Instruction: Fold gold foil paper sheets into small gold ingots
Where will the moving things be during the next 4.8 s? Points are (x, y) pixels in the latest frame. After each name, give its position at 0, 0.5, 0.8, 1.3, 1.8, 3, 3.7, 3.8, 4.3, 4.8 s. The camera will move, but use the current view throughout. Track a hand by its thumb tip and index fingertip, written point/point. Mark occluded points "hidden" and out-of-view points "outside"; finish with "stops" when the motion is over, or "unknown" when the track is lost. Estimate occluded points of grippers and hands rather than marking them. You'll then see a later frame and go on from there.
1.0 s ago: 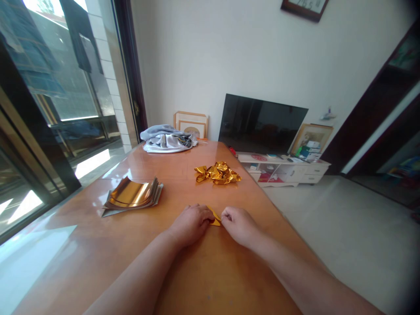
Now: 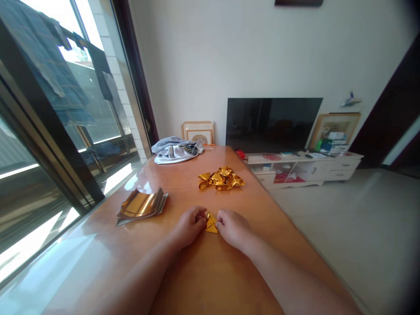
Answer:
folded gold foil paper: (211, 224) (214, 225) (212, 224) (210, 218) (210, 219) (210, 214) (210, 214) (210, 214) (208, 214) (207, 216)
right hand: (220, 224)/(220, 224) (220, 222)/(219, 223) (218, 223)/(219, 223) (216, 220)/(217, 224) (214, 219)/(217, 224) (214, 214)/(217, 223) (214, 216)/(215, 223) stops

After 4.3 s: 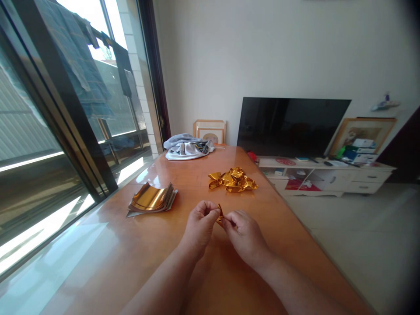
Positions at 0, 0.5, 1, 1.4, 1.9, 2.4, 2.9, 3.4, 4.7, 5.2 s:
folded gold foil paper: (220, 216) (219, 218) (219, 221) (221, 225) (221, 224) (223, 226) (225, 224) (223, 219) (229, 222) (228, 213)
left hand: (222, 211)/(217, 212) (220, 211)/(218, 215) (219, 207)/(216, 216) (222, 206)/(225, 213) (224, 210)/(227, 213) (223, 209)/(225, 214) (224, 208)/(224, 216) (220, 207)/(221, 209) (230, 218)/(228, 224) (226, 212)/(225, 214)
right hand: (225, 220)/(227, 229) (225, 221)/(227, 230) (224, 223)/(225, 230) (224, 219)/(228, 229) (223, 219)/(228, 228) (224, 219)/(230, 229) (226, 217)/(231, 227) (231, 218)/(231, 223) (239, 211)/(237, 218) (239, 210)/(236, 212)

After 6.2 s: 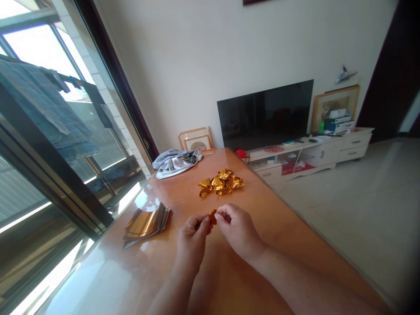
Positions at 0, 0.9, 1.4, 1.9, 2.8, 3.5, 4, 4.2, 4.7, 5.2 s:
folded gold foil paper: (213, 217) (214, 216) (214, 216) (214, 219) (214, 223) (215, 227) stops
left hand: (212, 219)/(212, 217) (213, 220)/(213, 219) (213, 220)/(215, 217) (212, 220)/(214, 222) (212, 220)/(209, 222) (213, 224)/(213, 226) (215, 222)/(217, 226) stops
right hand: (220, 216)/(218, 217) (220, 216)/(218, 216) (219, 216)/(219, 220) (220, 215)/(221, 223) (220, 216)/(221, 222) (219, 223)/(224, 232) stops

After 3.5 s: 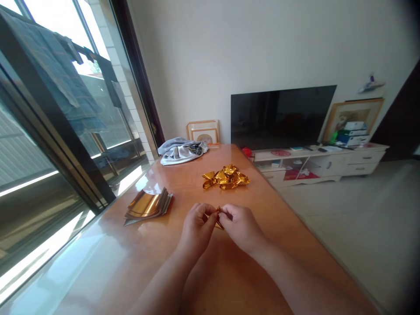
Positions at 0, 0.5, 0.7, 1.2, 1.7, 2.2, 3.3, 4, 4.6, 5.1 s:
folded gold foil paper: (218, 218) (219, 217) (220, 217) (220, 218) (220, 217) (219, 218) (220, 218) (217, 219) (216, 211) (216, 207)
right hand: (222, 214)/(226, 223) (224, 215)/(225, 223) (225, 216)/(226, 223) (224, 216)/(223, 223) (224, 216)/(224, 222) (223, 216)/(224, 224) (223, 216)/(224, 224) (220, 209)/(222, 219) (226, 201)/(226, 211) (227, 199)/(225, 206)

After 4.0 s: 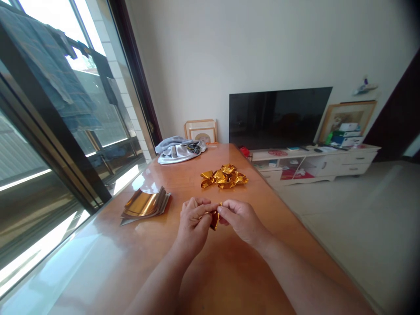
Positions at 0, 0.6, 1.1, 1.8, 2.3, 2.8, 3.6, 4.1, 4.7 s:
folded gold foil paper: (215, 218) (215, 210) (215, 206) (212, 206) (212, 208) (213, 207) (212, 208) (212, 210) (209, 209)
right hand: (219, 209)/(221, 219) (225, 200)/(225, 210) (226, 198)/(223, 205) (225, 198)/(222, 202) (224, 199)/(223, 205) (226, 198)/(224, 206) (224, 202)/(223, 192) (223, 208)/(216, 204) (221, 202)/(216, 206)

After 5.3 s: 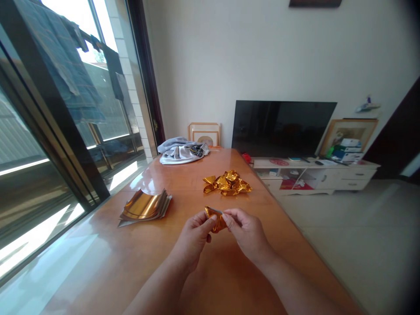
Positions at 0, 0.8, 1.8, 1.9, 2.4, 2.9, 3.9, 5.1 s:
left hand: (220, 217)/(222, 222) (224, 220)/(224, 220) (218, 217)/(219, 222) (215, 213)/(217, 223) (213, 213)/(215, 217) (210, 216)/(211, 214) (209, 215)/(212, 213) (206, 212)/(206, 215)
right hand: (226, 217)/(223, 217) (231, 211)/(226, 221) (225, 219)/(227, 227) (225, 219)/(226, 227) (225, 220)/(226, 228) (226, 222)/(224, 228) (225, 222)/(226, 229) (228, 222)/(229, 232)

